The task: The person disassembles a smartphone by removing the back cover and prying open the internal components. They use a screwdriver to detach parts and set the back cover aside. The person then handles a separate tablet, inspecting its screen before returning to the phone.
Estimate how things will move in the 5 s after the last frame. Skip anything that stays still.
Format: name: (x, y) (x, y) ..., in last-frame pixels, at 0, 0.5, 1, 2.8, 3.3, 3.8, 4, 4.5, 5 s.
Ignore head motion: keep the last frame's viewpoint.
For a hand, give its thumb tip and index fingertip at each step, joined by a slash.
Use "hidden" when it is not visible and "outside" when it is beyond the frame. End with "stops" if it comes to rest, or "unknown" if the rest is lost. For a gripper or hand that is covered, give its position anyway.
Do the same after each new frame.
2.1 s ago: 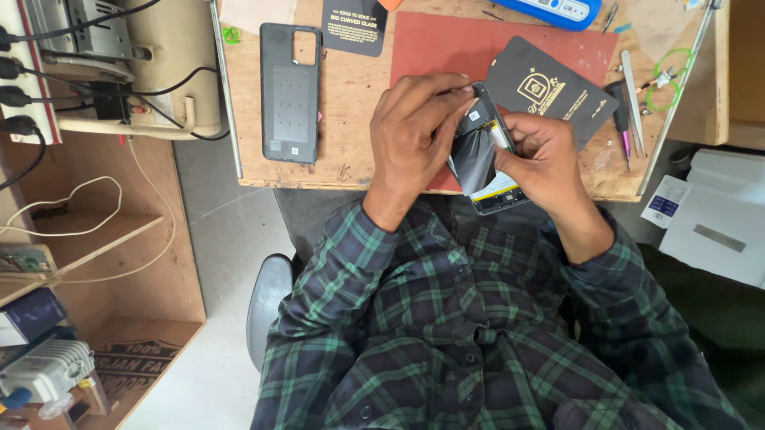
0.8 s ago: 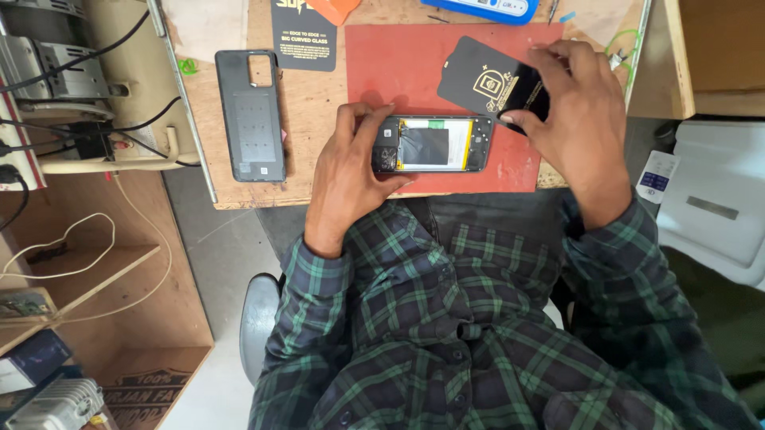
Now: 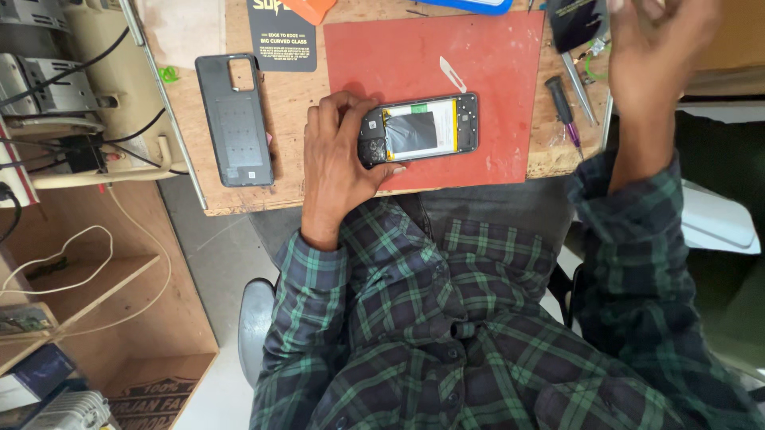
opened smartphone: (418, 130) (430, 125) (408, 189) (603, 35) (530, 101) (423, 135) (421, 133) (415, 138) (411, 135)
black package with gold logo: (577, 18) (572, 44) stops
black and purple screwdriver: (564, 112) (582, 84) (595, 71) (722, 13) (648, 121) (547, 137) (573, 101) (450, 136) (428, 137)
orange and white Mercury card: hidden hidden hidden outside (421, 105) stops
small black camera lens cover: (373, 150) hidden hidden hidden (451, 115) (375, 152) (373, 150) (370, 153) (378, 149)
left hand: (402, 170)/(373, 100) (408, 167)/(384, 97) (388, 258)/(401, 153) outside (408, 210)/(390, 162) (394, 179)/(374, 88) (388, 171)/(378, 97) (389, 173)/(361, 112) (387, 162)/(367, 132)
right hand: (627, 19)/outside (569, 91)/(587, 75) (566, 74)/(569, 65) (678, 51)/(686, 40) (600, 107)/(616, 99) (522, 117)/(528, 105) (562, 100)/(575, 62) (448, 137)/(444, 97) (420, 145)/(421, 111)

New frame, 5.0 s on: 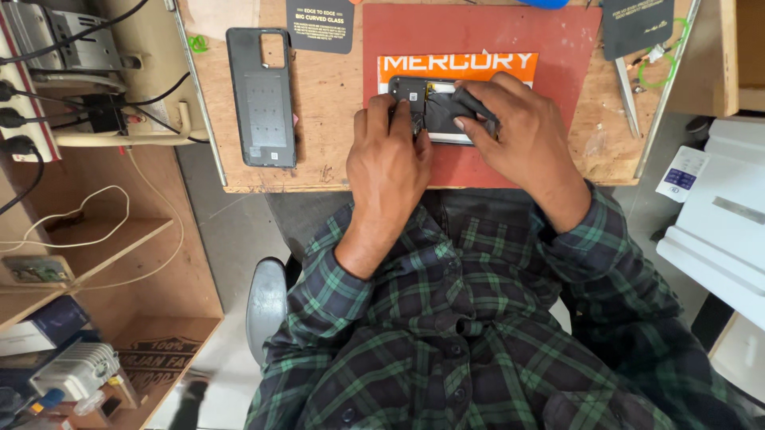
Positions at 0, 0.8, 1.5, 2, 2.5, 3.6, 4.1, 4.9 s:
opened smartphone: (452, 110) (458, 112) (461, 106) (464, 107) stops
small black camera lens cover: (415, 122) hidden hidden (426, 113) (423, 107) (418, 104) (405, 116) (388, 133)
left hand: (423, 137)/(406, 102) (418, 133)/(410, 123) (410, 126)/(403, 120) (415, 130)/(414, 107) (420, 125)/(413, 94) (426, 98)/(412, 84) (425, 94)/(420, 69) (383, 86)/(381, 65)
right hand: (460, 122)/(466, 85) (462, 126)/(469, 85) (464, 131)/(472, 82) (462, 135)/(473, 81) (464, 134)/(472, 79) (464, 135)/(474, 76) (463, 140)/(476, 76) (462, 142)/(479, 79)

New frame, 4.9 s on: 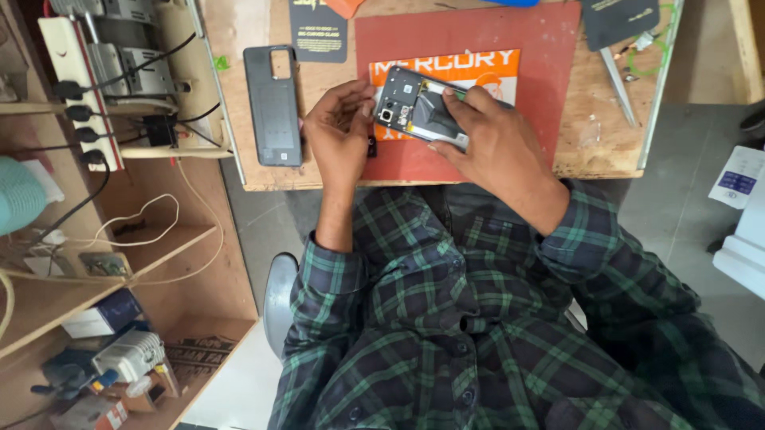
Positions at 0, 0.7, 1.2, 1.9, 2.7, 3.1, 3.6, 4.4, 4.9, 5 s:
opened smartphone: (438, 113) (433, 116) (435, 119) (437, 121) (429, 109) (425, 111) (427, 114) (405, 118) (423, 121) (424, 116)
black phone back cover: (274, 106) (274, 106) (272, 110) (295, 44) (314, 72) stops
black and purple screwdriver: hidden hidden hidden hidden (485, 56) (408, 44) (389, 60) (365, 68) (351, 73) (350, 72)
small black camera lens cover: (371, 146) (315, 138) (284, 108) (300, 57) (319, 67) stops
left hand: (367, 104)/(363, 85) (324, 141)/(298, 128) (300, 125)/(241, 102) (315, 79)/(267, 49) (406, 156)/(381, 68) (406, 154)/(373, 84) (405, 154)/(373, 86) (378, 148)/(350, 85) (396, 157)/(360, 90) (394, 152)/(362, 89)
right hand: (437, 150)/(447, 92) (437, 154)/(445, 99) (439, 156)/(446, 100) (441, 155)/(447, 98) (466, 72)/(460, 49) (387, 53)/(407, 13) (367, 65)/(376, 25) (324, 71)/(282, 50) (356, 76)/(335, 39) (354, 69)/(322, 37)

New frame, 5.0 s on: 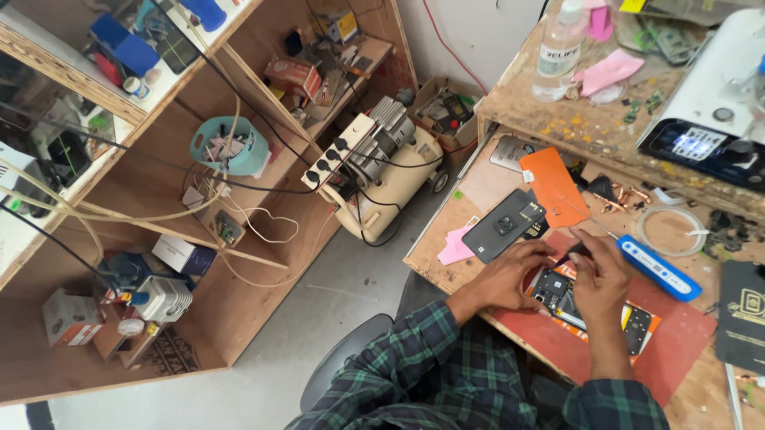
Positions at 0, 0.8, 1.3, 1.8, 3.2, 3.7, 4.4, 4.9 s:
opened smartphone: (586, 308) (581, 304) (591, 310) (582, 327) (629, 336) (631, 320) (623, 316) (625, 317)
black and purple screwdriver: (571, 252) (556, 249) (572, 251) (565, 264) (661, 297) (660, 283) (618, 286) (621, 282)
left hand: (542, 313)/(553, 262) (538, 303)/(542, 260) (555, 277)/(555, 270) (554, 286)/(551, 279) (572, 293)/(570, 288) (566, 284)/(568, 282) (569, 284)/(567, 282) (563, 275)/(562, 269)
right hand: (572, 252)/(574, 227) (557, 244)/(556, 221) (575, 247)/(576, 221) (572, 264)/(571, 235) (655, 294)/(699, 273) (648, 279)/(698, 256) (602, 284)/(627, 266) (610, 278)/(618, 260)

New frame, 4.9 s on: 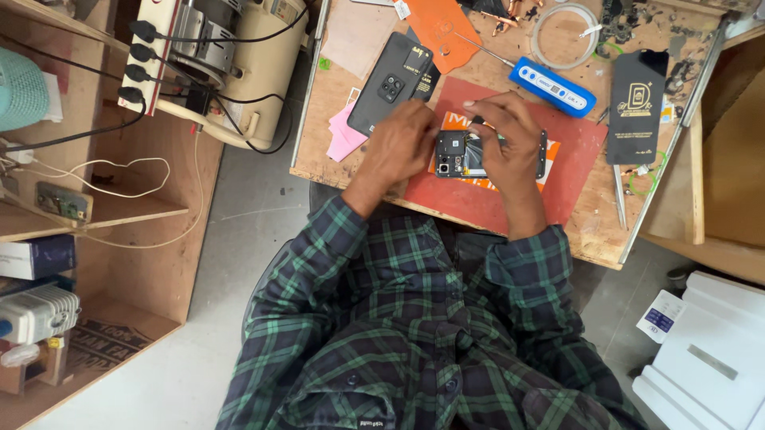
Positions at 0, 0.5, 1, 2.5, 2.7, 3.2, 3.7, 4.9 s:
opened smartphone: (484, 155) (484, 155) (484, 155) (498, 160) (496, 160) (496, 163) (502, 164) (504, 164)
black phone back cover: (388, 87) (388, 88) (385, 86) (403, 138) stops
black and purple screwdriver: (476, 122) (479, 119) (486, 120) (495, 126) (500, 123) (502, 124) (528, 126) (513, 128)
left hand: (431, 131)/(428, 124) (371, 106)/(371, 103) (392, 129)/(349, 78) (456, 187)/(472, 125) (456, 179)/(472, 123) (482, 145)/(481, 136) (477, 139)/(471, 142) (473, 146)/(481, 136)
right hand: (466, 121)/(468, 98) (463, 120)/(477, 92) (475, 122)/(484, 95) (499, 129)/(495, 104) (499, 121)/(504, 97) (495, 124)/(506, 96) (517, 126)/(551, 92) (506, 126)/(527, 100)

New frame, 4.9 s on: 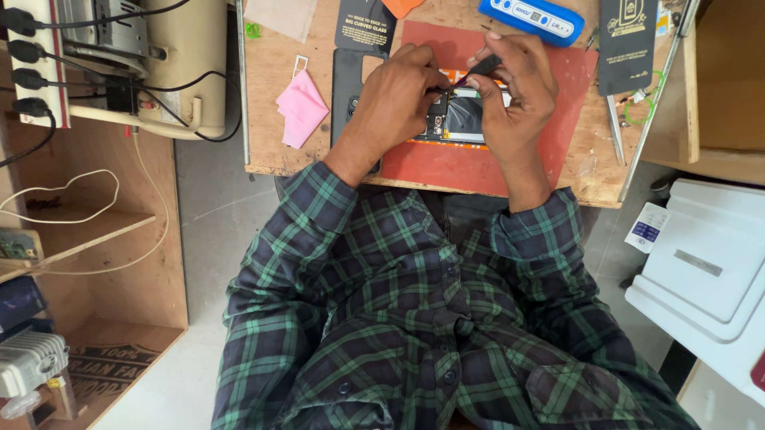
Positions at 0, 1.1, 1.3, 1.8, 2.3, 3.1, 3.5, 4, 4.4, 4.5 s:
black and purple screwdriver: (477, 70) (467, 66) (470, 69) (499, 71) (474, 83) (462, 101) stops
left hand: (436, 99)/(443, 85) (432, 96)/(440, 85) (431, 97)/(443, 83) (443, 91)/(437, 95) (446, 90)/(443, 87) (440, 142)/(442, 93) (435, 147)/(443, 96) (444, 137)/(446, 102) (446, 111)/(446, 93) (443, 116)/(441, 105)
right hand: (469, 69)/(489, 32) (463, 75)/(476, 34) (461, 74)/(470, 33) (482, 74)/(515, 25) (462, 90)/(473, 49) (466, 103)/(452, 85) (459, 101)/(464, 79) (457, 101)/(462, 77) (459, 106)/(457, 81) (455, 103)/(461, 72)

